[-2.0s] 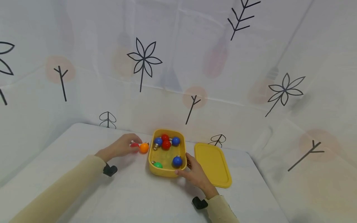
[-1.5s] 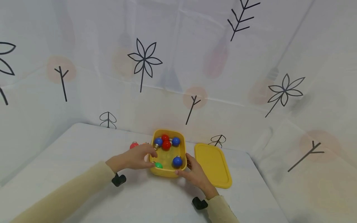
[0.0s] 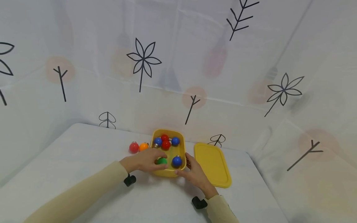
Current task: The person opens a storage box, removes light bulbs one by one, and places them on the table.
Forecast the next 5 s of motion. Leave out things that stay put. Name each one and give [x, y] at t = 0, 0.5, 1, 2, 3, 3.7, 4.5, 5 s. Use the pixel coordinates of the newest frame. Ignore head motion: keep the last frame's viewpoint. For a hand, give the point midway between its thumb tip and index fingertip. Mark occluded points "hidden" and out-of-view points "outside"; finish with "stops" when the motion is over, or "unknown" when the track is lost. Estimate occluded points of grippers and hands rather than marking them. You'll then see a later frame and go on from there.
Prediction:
green light bulb: [162, 162] [163, 162] [164, 160] [165, 158] [154, 147] [138, 146] [124, 143] [126, 144]
left hand: [172, 163] [171, 161] [172, 161] [173, 159] [162, 150] [145, 149] [130, 144] [132, 145]

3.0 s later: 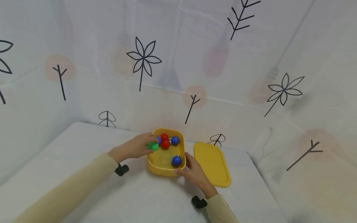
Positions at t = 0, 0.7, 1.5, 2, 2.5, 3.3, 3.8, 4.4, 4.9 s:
green light bulb: [153, 146] [137, 146] [123, 142] stops
left hand: [162, 150] [145, 148] [130, 144] [132, 144] [133, 145] [135, 145] [153, 148] [169, 153] [177, 157]

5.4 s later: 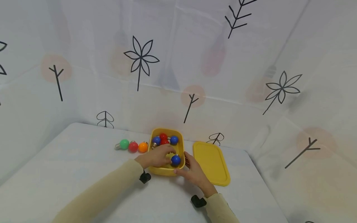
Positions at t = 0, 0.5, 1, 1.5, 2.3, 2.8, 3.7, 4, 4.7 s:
blue light bulb: [176, 160] [176, 160] [176, 160] [176, 160] [173, 157] [166, 154] [140, 148] [131, 147] [113, 145]
left hand: [179, 159] [181, 162] [183, 162] [183, 161] [180, 158] [173, 156] [148, 150] [138, 149] [121, 146]

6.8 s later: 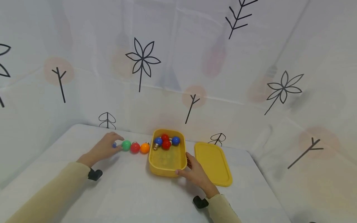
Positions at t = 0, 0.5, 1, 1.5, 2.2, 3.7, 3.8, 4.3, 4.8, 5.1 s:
red light bulb: [166, 145] [166, 145] [166, 145] [166, 145] [167, 145] [168, 149] [168, 150] [167, 153] [168, 155] [167, 156]
left hand: [126, 145] [145, 149] [161, 150] [172, 145] [177, 147] [174, 152] [174, 152] [174, 156] stops
right hand: [185, 161] [185, 162] [185, 161] [186, 161] [185, 161] [185, 163] [185, 163] [184, 164] [185, 167] [185, 168]

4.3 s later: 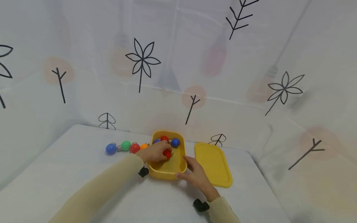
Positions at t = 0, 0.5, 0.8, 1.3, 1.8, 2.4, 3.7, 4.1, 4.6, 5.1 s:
red light bulb: [167, 154] [168, 156] [167, 157] [143, 155] [138, 159] [138, 160] [142, 163] stops
blue light bulb: [157, 142] [157, 142] [157, 142] [157, 142] [157, 142] [157, 142] [157, 142] [157, 142] [161, 148] [161, 149]
left hand: [174, 156] [175, 158] [173, 159] [150, 157] [145, 161] [146, 162] [163, 151] [168, 148] [170, 150] [171, 151]

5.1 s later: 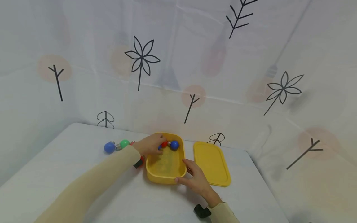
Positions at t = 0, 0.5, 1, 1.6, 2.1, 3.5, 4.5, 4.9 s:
blue light bulb: [160, 147] [162, 150] [164, 154] [164, 155] [165, 151] [155, 154] [162, 158] [164, 159]
left hand: [169, 149] [170, 153] [172, 159] [172, 158] [174, 155] [165, 153] [170, 161] [171, 162]

